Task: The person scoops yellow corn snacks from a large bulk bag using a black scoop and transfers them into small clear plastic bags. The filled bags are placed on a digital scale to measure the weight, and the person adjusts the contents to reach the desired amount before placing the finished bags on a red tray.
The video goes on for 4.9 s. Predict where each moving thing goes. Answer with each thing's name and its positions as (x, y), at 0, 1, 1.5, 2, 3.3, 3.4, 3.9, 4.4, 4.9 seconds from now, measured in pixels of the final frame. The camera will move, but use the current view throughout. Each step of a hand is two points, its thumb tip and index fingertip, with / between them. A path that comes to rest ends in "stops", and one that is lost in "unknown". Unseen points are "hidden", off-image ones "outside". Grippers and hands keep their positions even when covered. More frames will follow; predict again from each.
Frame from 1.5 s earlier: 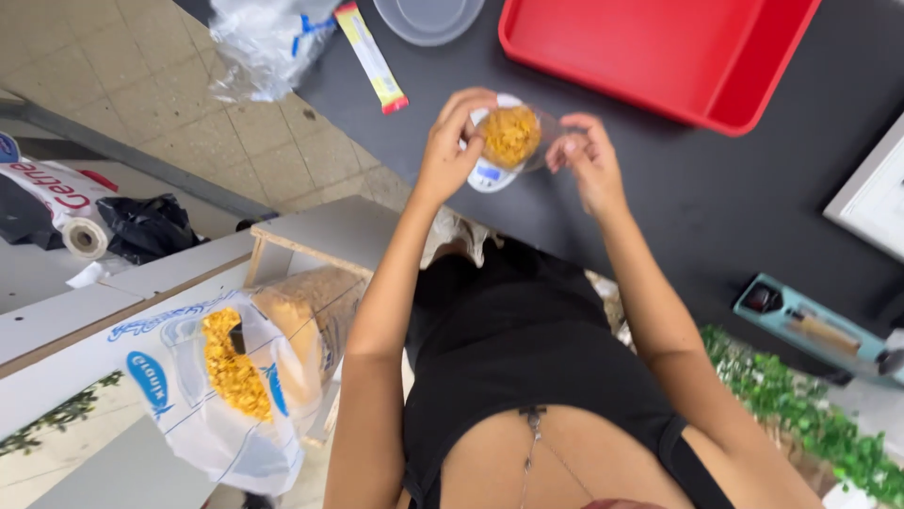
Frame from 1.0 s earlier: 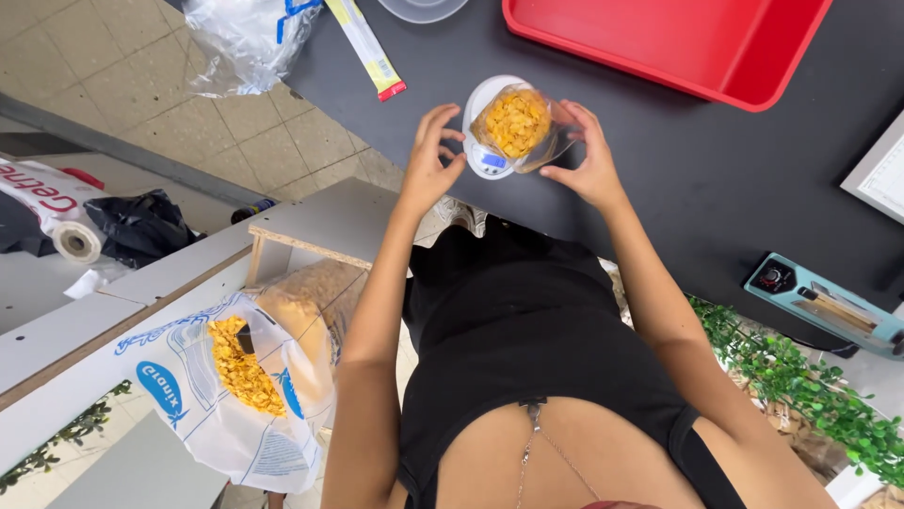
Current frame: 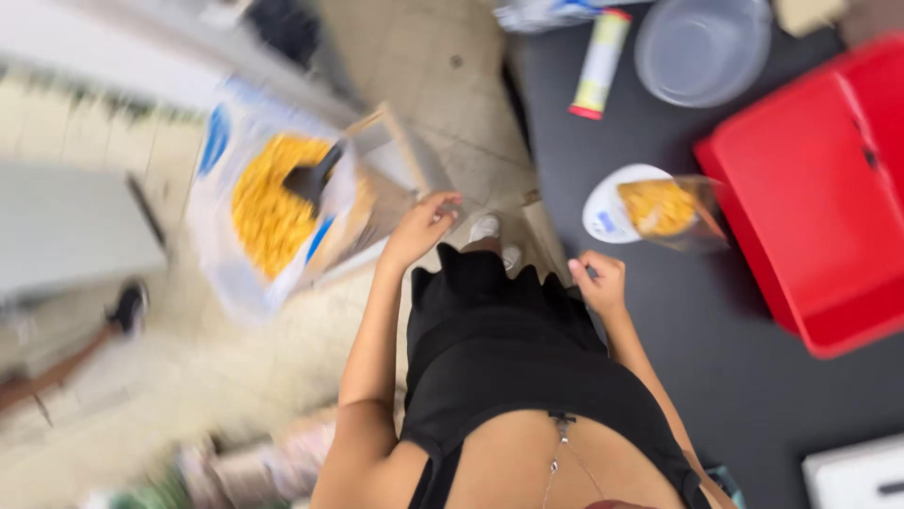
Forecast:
black scoop: (307, 181) (292, 192) (283, 210) (296, 243) (277, 213) (273, 216) (262, 224) (249, 232) (268, 210)
large white and blue bulk bag of corn flakes: (271, 202) (275, 197) (273, 223) (281, 231) (275, 224) (269, 224) (273, 222) (274, 219) (282, 209)
left hand: (456, 213)/(462, 193) (202, 261)/(181, 248) (172, 267)/(151, 245) (179, 270)/(161, 250) (159, 273)/(139, 258) (156, 276)/(137, 262) (165, 282)/(169, 269) (170, 281)/(170, 251) (188, 279)/(185, 248)
right hand: (567, 257)/(574, 275) (296, 192)/(306, 168) (283, 192)/(271, 177) (296, 237)/(302, 225) (291, 201)/(289, 189) (289, 203)/(287, 191) (276, 214)/(277, 205) (280, 244)/(249, 199) (314, 232)/(267, 172)

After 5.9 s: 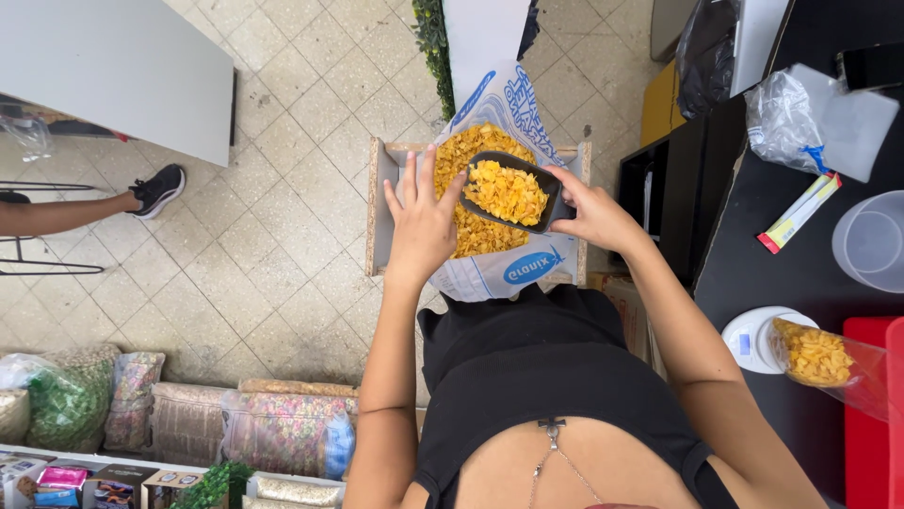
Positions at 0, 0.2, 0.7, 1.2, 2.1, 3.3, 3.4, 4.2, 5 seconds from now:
small clear bag of corn flakes: (821, 358) (821, 358) (821, 358) (821, 358) (824, 352) (853, 361) (855, 361) outside outside
black scoop: (508, 192) (511, 188) (565, 203) (787, 332) outside outside outside outside outside
left hand: (437, 219)/(466, 183) (440, 218)/(456, 182) (470, 219)/(470, 185) (672, 292)/(702, 285) (887, 360)/(884, 375) outside outside (745, 346)/(807, 311) (765, 358)/(826, 319)
right hand: (552, 230)/(546, 166) (550, 226)/(546, 162) (600, 255)/(614, 189) (770, 393)/(838, 359) (870, 494)/outside outside outside outside outside

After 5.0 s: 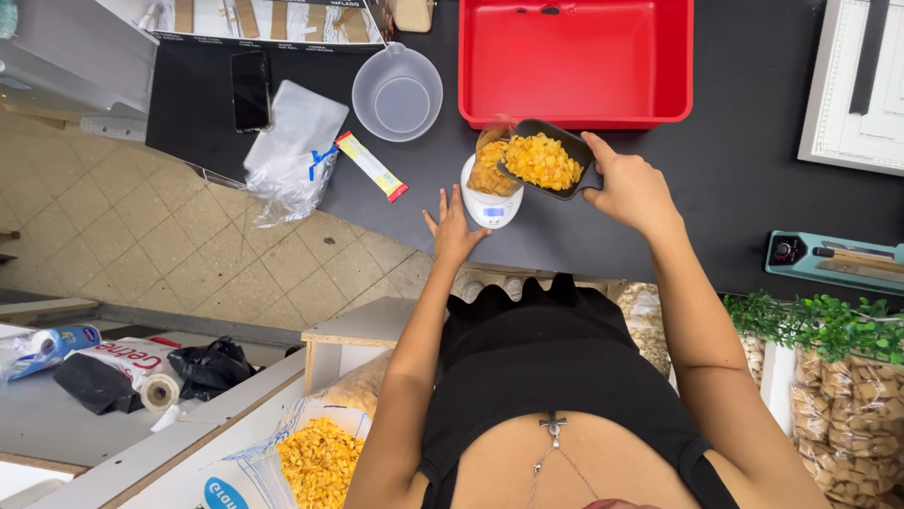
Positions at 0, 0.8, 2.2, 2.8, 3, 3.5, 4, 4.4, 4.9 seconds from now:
black scoop: (547, 158) (549, 161) (552, 157) (555, 157) (555, 157) (551, 162) (555, 164) (556, 153) (568, 123)
left hand: (492, 234)/(455, 183) (499, 209)/(459, 156) (494, 205)/(457, 154) (492, 204)/(456, 153) (494, 204)/(458, 153) (494, 204)/(460, 153) (484, 204)/(453, 154) (473, 203)/(445, 156) (467, 208)/(438, 162)
right hand: (590, 197)/(591, 136) (595, 200)/(594, 140) (595, 198)/(596, 136) (598, 199)/(601, 135) (599, 200)/(601, 135) (598, 205)/(597, 141) (601, 205)/(600, 141) (601, 199)/(604, 133) (603, 178)/(623, 117)

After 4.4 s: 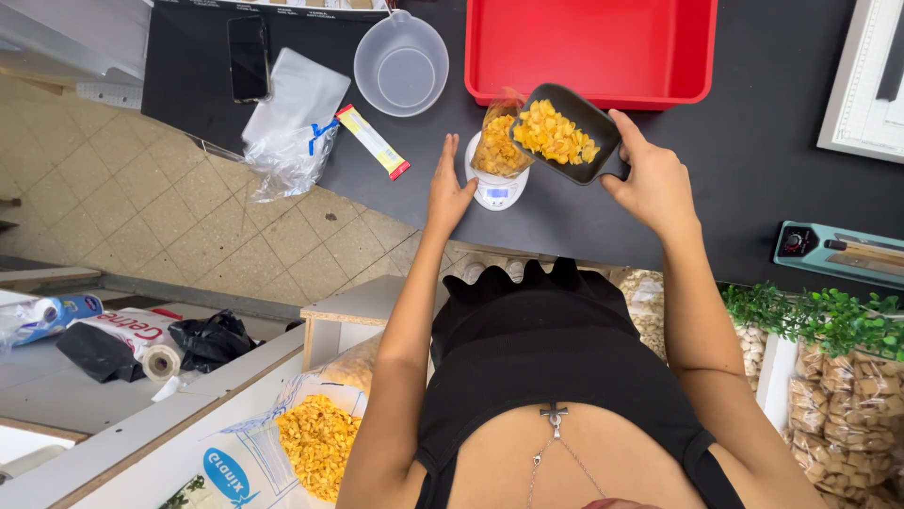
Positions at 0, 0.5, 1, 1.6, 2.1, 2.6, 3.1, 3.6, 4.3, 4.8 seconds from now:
small clear bag of corn flakes: (499, 143) (499, 143) (499, 143) (507, 138) (520, 4) outside outside outside stops
black scoop: (564, 133) (577, 101) (613, 108) (605, 167) (606, 164) (610, 161) (610, 169) stops
left hand: (476, 183)/(448, 133) (470, 188)/(440, 139) (517, 169)/(505, 115) (509, 127)/(499, 126) outside outside outside (315, 94)/(302, 81) (265, 164)/(251, 166) (298, 113)/(283, 108)
right hand: (608, 182)/(615, 112) (611, 160)/(636, 95) (642, 160)/(672, 101) (623, 201)/(644, 159) (623, 196)/(649, 149) (636, 185)/(671, 139) (636, 185)/(673, 139) (682, 120)/(683, 94) (523, 133)/(502, 135) (449, 134)/(432, 138)

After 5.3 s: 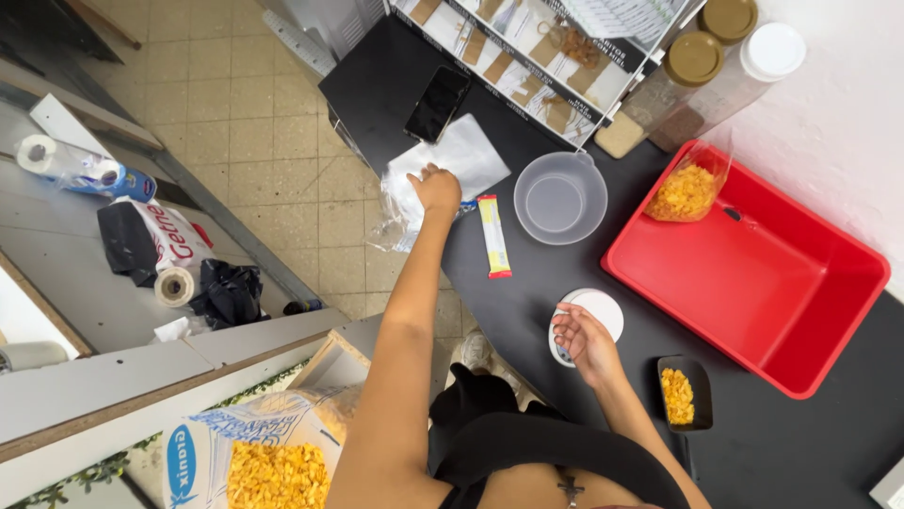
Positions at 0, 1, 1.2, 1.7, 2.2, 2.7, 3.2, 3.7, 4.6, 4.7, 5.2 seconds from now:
empty small clear plastic bag: hidden (465, 158) (466, 154) (537, 265) (541, 307) (551, 315) (602, 330) (616, 342) (453, 454) (436, 471) outside
yellow and white stick packet with red ends: (494, 236) (494, 236) (494, 236) (494, 236) (494, 236) (494, 236) (494, 241) (507, 187) (505, 204) stops
left hand: (453, 180)/(441, 170) (469, 160)/(470, 165) (468, 151)/(469, 157) (535, 262)/(538, 260) (483, 184)/(479, 166) (458, 160)/(451, 133) (508, 261)/(481, 245) (507, 250)/(491, 228) outside outside outside
right hand: (575, 312)/(558, 305) (583, 312)/(569, 305) (588, 314)/(575, 306) (611, 285)/(576, 267) (578, 320)/(572, 303) (580, 323)/(572, 308) (611, 327)/(603, 320) (630, 338)/(624, 330) (504, 426)/(499, 414) (497, 431)/(491, 424) outside

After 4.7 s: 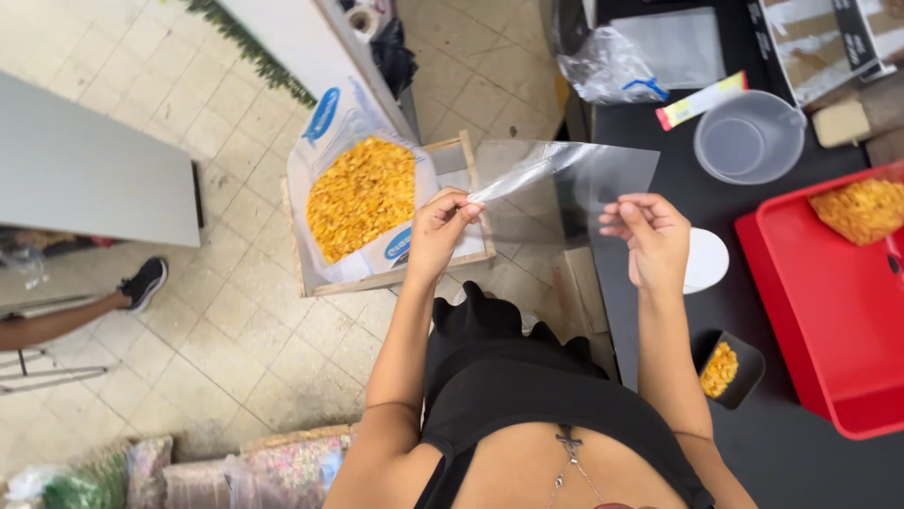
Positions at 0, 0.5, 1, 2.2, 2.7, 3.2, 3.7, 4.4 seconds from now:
empty small clear plastic bag: (562, 191) (375, 200) (343, 218) (327, 221) (335, 220) (347, 217) (357, 213) (359, 227)
left hand: (480, 205)/(481, 210) (346, 231)/(339, 239) (325, 235)/(314, 251) (303, 222)/(294, 207) (307, 233)/(297, 221) (314, 219)/(314, 216) (353, 211)/(345, 206) (348, 210)/(345, 210)
right hand: (625, 203)/(622, 198) (451, 184)/(459, 179) (374, 188)/(376, 194) (335, 227)/(339, 203) (364, 195)/(353, 187) (369, 193)/(343, 186) (371, 197)/(372, 201) (340, 254)/(351, 241)

